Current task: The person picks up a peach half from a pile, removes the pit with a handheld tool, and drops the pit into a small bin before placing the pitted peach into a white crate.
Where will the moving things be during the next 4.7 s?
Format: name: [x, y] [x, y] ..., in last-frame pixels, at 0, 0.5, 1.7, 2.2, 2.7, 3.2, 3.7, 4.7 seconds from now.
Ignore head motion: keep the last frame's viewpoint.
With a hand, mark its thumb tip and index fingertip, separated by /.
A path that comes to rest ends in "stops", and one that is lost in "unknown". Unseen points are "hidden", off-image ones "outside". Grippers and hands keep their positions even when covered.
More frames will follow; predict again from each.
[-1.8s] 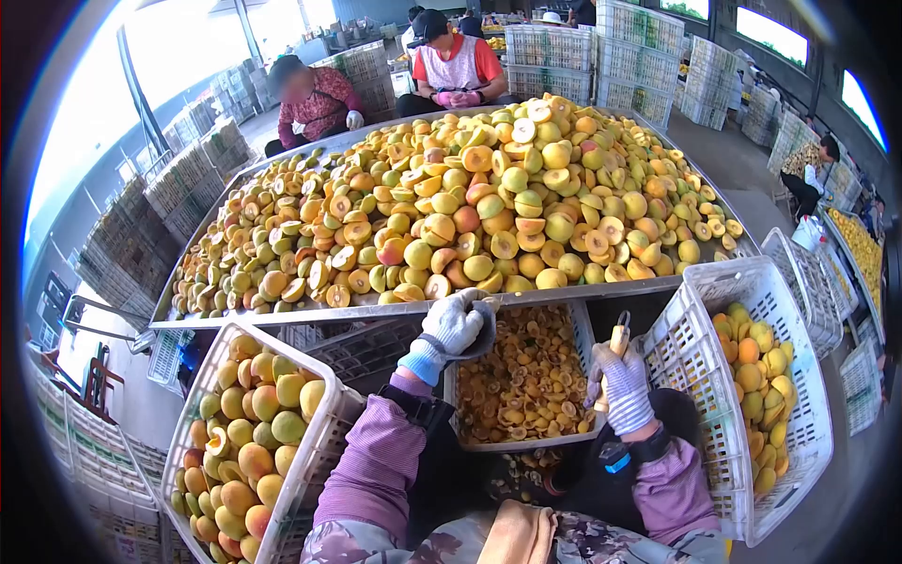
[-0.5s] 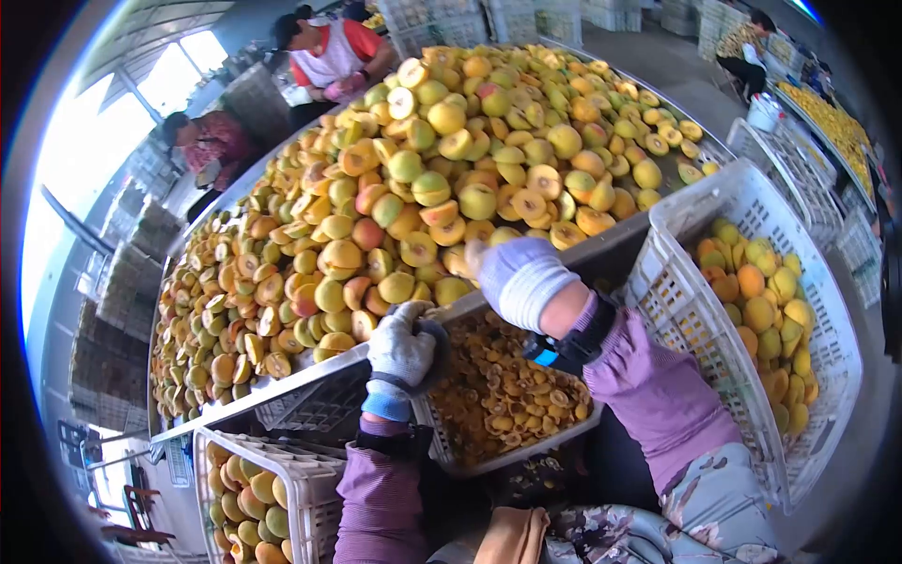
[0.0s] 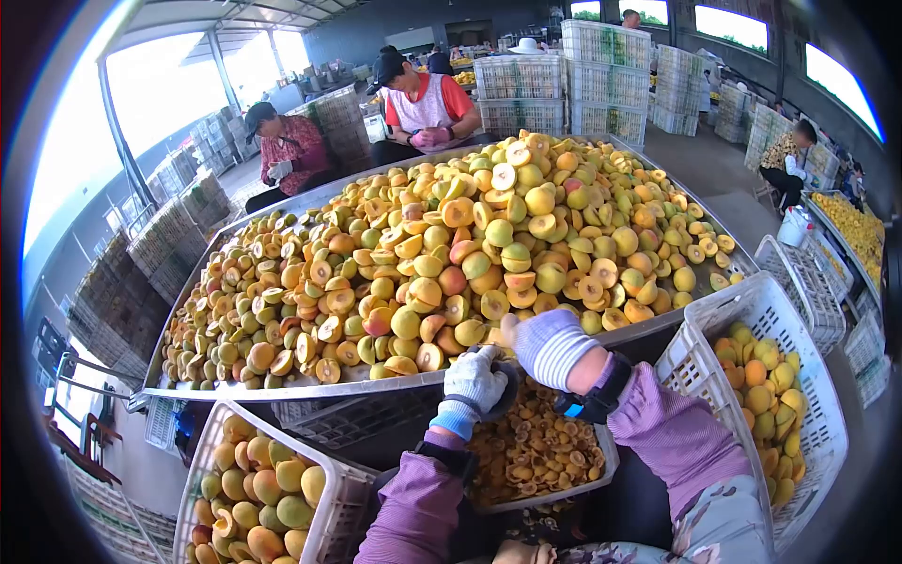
wooden-handled pitting tool: [509, 329] hidden [397, 387] [603, 368] [608, 363] [600, 364] [562, 429] [553, 427]
orange peach half: hidden hidden hidden hidden [477, 291] [466, 280] [510, 393] [523, 417]
left hand: [499, 367]/[497, 356] [498, 380]/[493, 368] [497, 372]/[493, 360] [424, 301]/[400, 276] [498, 305]/[475, 272] [450, 270]/[457, 268] [535, 411]/[527, 379] [533, 397]/[542, 392]
right hand: [518, 339]/[520, 328] [371, 401]/[363, 387] [416, 390]/[415, 369] [591, 384]/[603, 368] [600, 377]/[614, 363] [589, 378]/[606, 364] [556, 444]/[569, 424] [549, 445]/[563, 434]

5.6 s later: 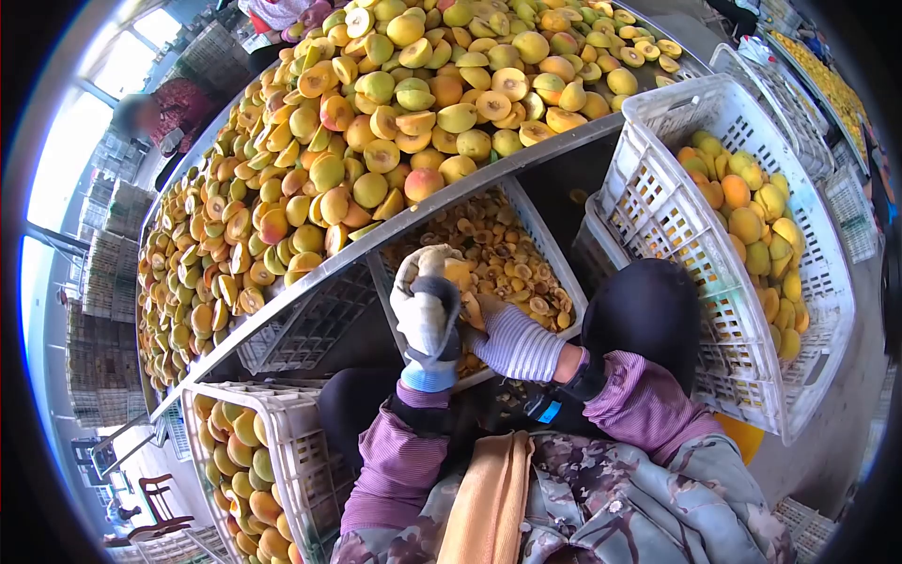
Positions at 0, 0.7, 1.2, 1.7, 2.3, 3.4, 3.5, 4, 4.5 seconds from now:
wooden-handled pitting tool: [472, 310] [485, 318] [491, 358] [480, 353] [487, 334] [488, 323] [489, 323] [495, 326] [512, 298]
orange peach half: [455, 278] [474, 279] [456, 303] [432, 214] [798, 211] stops
red-blushed peach half: [424, 185] [424, 185] [424, 185] [424, 185] hidden [472, 304] [474, 304] [461, 314] [477, 311]
left hand: [425, 256]/[445, 250] [474, 249]/[487, 267] [462, 300]/[501, 290] [470, 207]/[427, 172] [437, 180]/[421, 176] [458, 287]/[466, 270] [452, 285]/[471, 270] [456, 303]/[462, 281] [505, 327]/[481, 295]
right hand: [461, 333]/[454, 313] [470, 343]/[474, 347] [477, 392]/[497, 406] [487, 373]/[486, 355] [495, 340]/[504, 327] [485, 345]/[496, 321] [484, 345]/[488, 321] [495, 349]/[505, 325] [505, 322]/[509, 296]

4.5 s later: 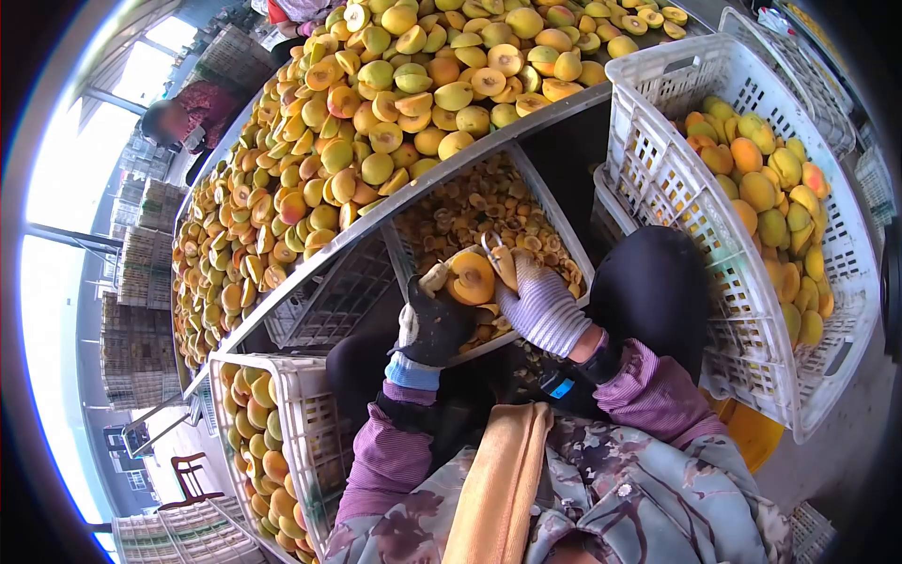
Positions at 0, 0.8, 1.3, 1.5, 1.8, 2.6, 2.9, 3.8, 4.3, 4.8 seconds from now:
wooden-handled pitting tool: [502, 264] [477, 307] [471, 338] [473, 327] [488, 322] [499, 276] [479, 278] [488, 304] [485, 326] [472, 333]
red-blushed peach half: [471, 278] [460, 284] [461, 306] [444, 283] [450, 185] [781, 181] stops
yellow peach half: [455, 147] [455, 147] [455, 147] [455, 147] [455, 147] [432, 129] [432, 238] [467, 276] [471, 291] [419, 209]
left hand: [489, 290]/[469, 261] [420, 255]/[466, 258] [440, 262]/[479, 301] [409, 244]/[444, 263] [517, 179]/[462, 154] [411, 121]/[426, 123] [388, 222]/[423, 205] [437, 252]/[477, 248] [483, 285]/[494, 282] [378, 189]/[413, 181]
right hand: [493, 287]/[500, 262] [479, 330]/[488, 306] [458, 368]/[465, 369] [469, 361]/[488, 370] [470, 332]/[475, 342] [484, 296]/[497, 295] [474, 297]/[490, 273] [474, 330]/[485, 343] [469, 351]/[484, 365] [460, 345]/[462, 360]

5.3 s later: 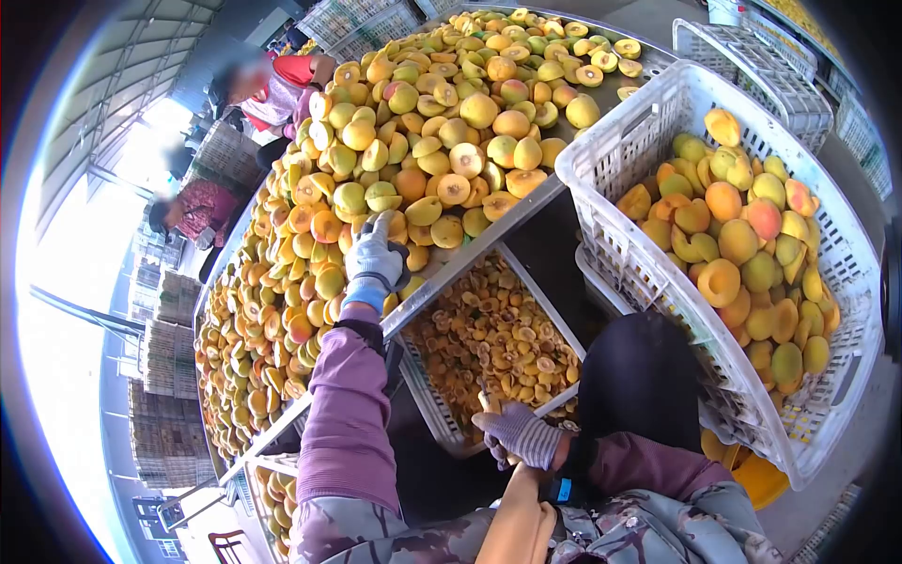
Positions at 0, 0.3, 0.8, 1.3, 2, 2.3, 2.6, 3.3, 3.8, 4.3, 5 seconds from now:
wooden-handled pitting tool: [489, 406] [493, 374] [468, 417] [466, 417] [477, 402] [474, 407] [472, 409] [475, 426] [480, 431] [485, 446] [797, 392]
yellow peach half: [722, 127] [680, 144] stops
yellow peach half: [393, 226] [402, 255] [424, 390] [440, 407] [441, 384] [444, 394] [450, 399] [462, 401] [485, 394] [424, 387] hidden
left hand: [392, 245]/[385, 210] [399, 277]/[390, 240] [386, 376]/[420, 363] [435, 401]/[438, 381] [442, 393]/[434, 367] [421, 386]/[428, 365] [429, 385]/[448, 371] [450, 380]/[467, 386] [495, 383]/[492, 398] [390, 373]/[416, 362] [666, 143]/[645, 122]
right hand: [474, 417]/[487, 436] [477, 400]/[489, 413] [470, 432]/[481, 411] [470, 432]/[478, 412] [476, 418]/[488, 401] [475, 421]/[486, 401] [472, 426]/[482, 409] [464, 445]/[463, 432] [466, 444]/[473, 441] [467, 432]/[480, 451] [771, 407]/[759, 411]

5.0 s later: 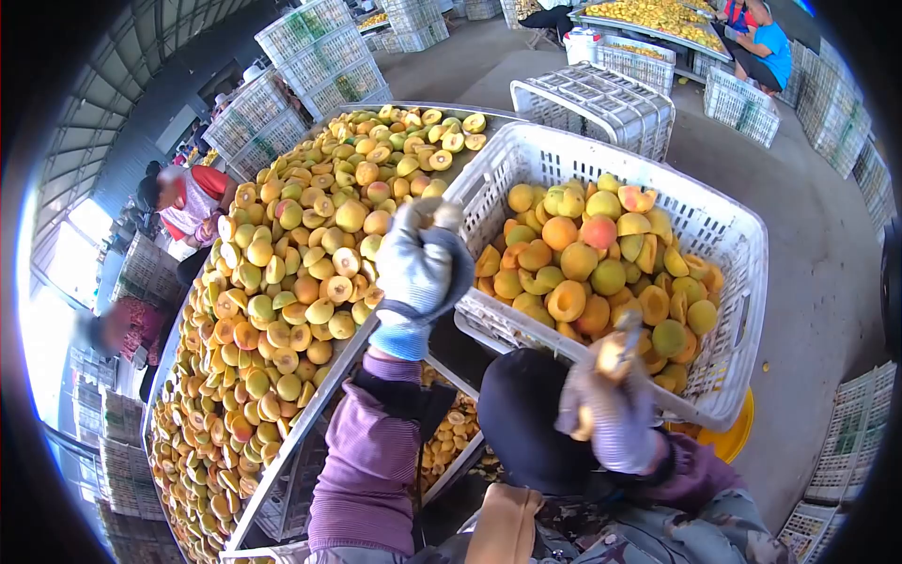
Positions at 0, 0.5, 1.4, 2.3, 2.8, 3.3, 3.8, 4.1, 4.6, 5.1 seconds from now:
wooden-handled pitting tool: [615, 352] [591, 179] [503, 181] [716, 180] [715, 195] [720, 192] [720, 196] [719, 196] [728, 196] [719, 195]
red-blushed peach half: [599, 233] [599, 233] [599, 233] [599, 233] [487, 288] hidden hidden hidden hidden hidden
white plastic crate of peach halves: [599, 268] [582, 278] [587, 284] [588, 297] [575, 315] [573, 317] stops
left hand: [445, 219]/[437, 207] [470, 270]/[471, 255] [469, 246]/[464, 254] [581, 228]/[581, 192] [482, 296]/[472, 279] [494, 271]/[490, 257] [462, 300]/[457, 284] [458, 283]/[461, 271] [453, 287]/[446, 277] [502, 268]/[498, 249]
right hand: [589, 373]/[582, 380] [598, 192]/[589, 178] [502, 195]/[497, 176] [701, 192]/[703, 177] [701, 203]/[702, 179] [703, 198]/[707, 175] [702, 204]/[705, 184] [701, 204]/[704, 183] [707, 203]/[711, 192] [703, 201]/[707, 184]

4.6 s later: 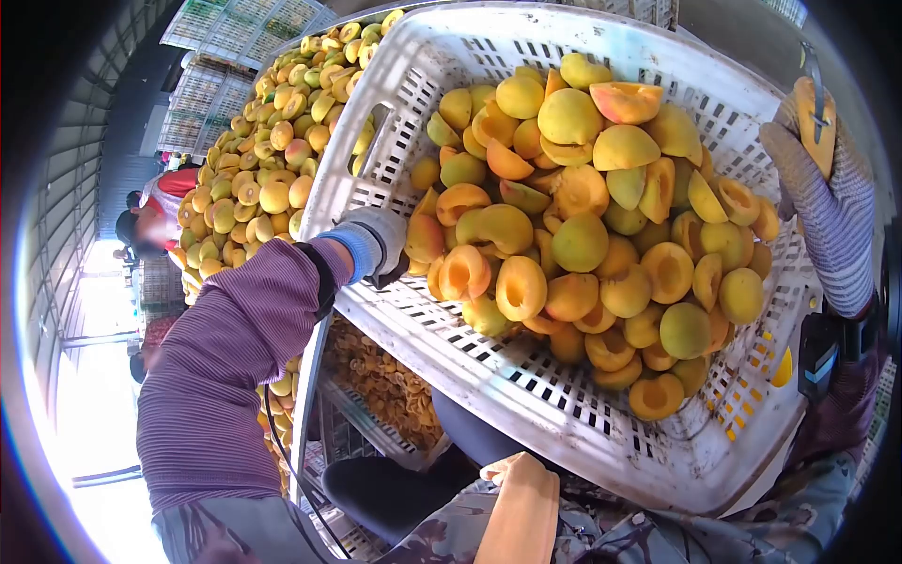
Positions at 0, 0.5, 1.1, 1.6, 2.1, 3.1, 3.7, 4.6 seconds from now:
wooden-handled pitting tool: [815, 124] [798, 116] [828, 140] hidden hidden hidden hidden hidden
white plastic crate of peach halves: [567, 247] [583, 251] [622, 274] [637, 280] [643, 282] [648, 281] [651, 279] [626, 247]
left hand: [387, 259]/[382, 244] [430, 234]/[429, 199] [585, 389]/[630, 372] [686, 391]/[717, 332] [640, 376]/[664, 351] [681, 406]/[680, 406] [621, 409]/[633, 398] [719, 398]/[729, 350]
right hand: [774, 128]/[778, 101] [768, 124]/[772, 85] [815, 130]/[802, 87] [823, 132]/[811, 117] [831, 137]/[817, 125] [832, 139]/[824, 139] [848, 116]/[841, 117] unknown

